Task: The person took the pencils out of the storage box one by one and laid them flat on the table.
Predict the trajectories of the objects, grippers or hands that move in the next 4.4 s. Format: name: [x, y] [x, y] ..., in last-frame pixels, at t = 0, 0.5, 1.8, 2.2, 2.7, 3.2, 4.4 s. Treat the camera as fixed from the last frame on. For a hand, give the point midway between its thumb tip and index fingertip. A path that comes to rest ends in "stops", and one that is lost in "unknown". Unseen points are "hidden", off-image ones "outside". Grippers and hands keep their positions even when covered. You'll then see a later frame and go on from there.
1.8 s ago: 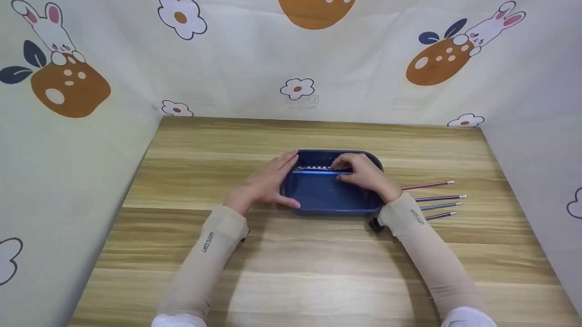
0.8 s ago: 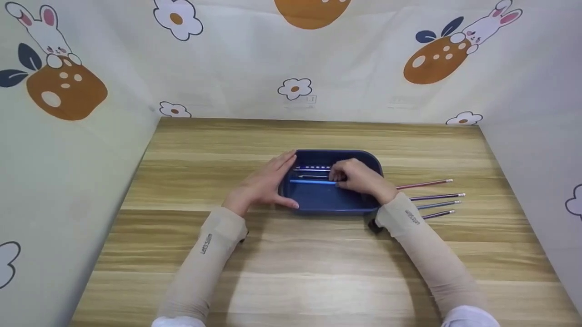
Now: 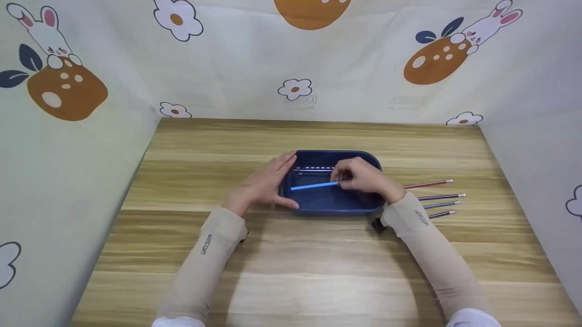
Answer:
light blue pencil: [325, 184] [331, 182] [380, 171] [402, 165] [413, 167] [409, 172] [411, 172]
right hand: [333, 185] [341, 183] [390, 176] [410, 172] [424, 173] [421, 175] [400, 166]

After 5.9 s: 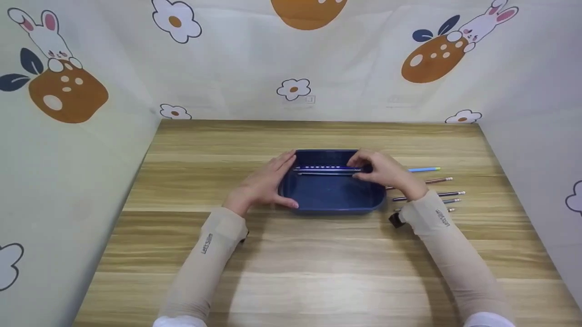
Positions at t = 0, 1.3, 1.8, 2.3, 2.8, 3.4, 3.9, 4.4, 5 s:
dark navy pencil: [332, 174] [331, 178] [329, 181] [331, 174] [342, 170] [370, 163] [391, 161] [406, 159] [407, 158]
right hand: [348, 174] [336, 180] [334, 182] [338, 177] [353, 174] [379, 169] [396, 168] [410, 164] [412, 163]

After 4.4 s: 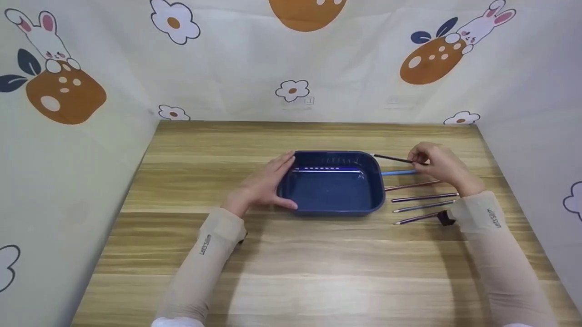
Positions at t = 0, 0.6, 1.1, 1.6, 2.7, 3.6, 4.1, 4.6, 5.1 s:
right hand: [408, 165] [411, 164] [406, 162] [402, 163] [397, 162] [377, 165] [360, 170] [345, 173] [329, 178]

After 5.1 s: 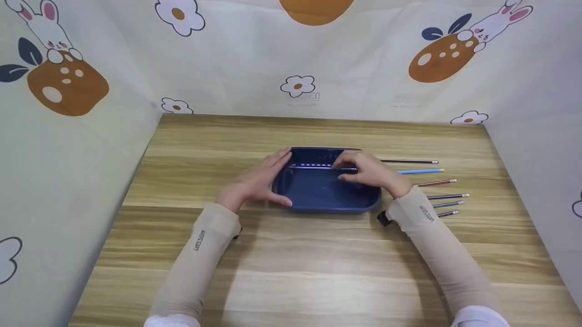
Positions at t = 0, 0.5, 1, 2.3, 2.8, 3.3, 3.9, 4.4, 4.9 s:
teal striped pencil: [323, 168] [323, 168] [322, 168] [323, 177] [338, 178] [356, 178] [406, 211] [427, 230] [432, 231]
right hand: [333, 176] [325, 178] [324, 174] [328, 177] [343, 178] [364, 180] [412, 214] [432, 235] [439, 234]

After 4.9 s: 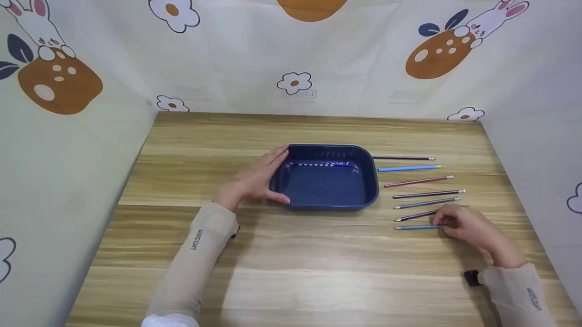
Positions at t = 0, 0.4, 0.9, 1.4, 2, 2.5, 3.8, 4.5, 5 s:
right hand: [436, 230] [435, 222] [435, 219] [426, 218] [408, 206] [383, 194] [330, 175] stops

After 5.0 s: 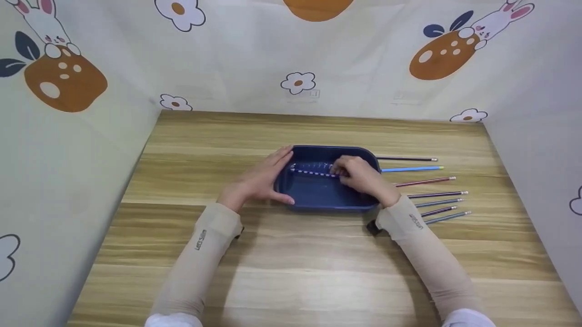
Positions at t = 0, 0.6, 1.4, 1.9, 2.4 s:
purple dotted pencil: [325, 174] [334, 168] [375, 157] [392, 154] [398, 148]
right hand: [334, 177] [348, 173] [382, 162] [401, 157] [409, 151]

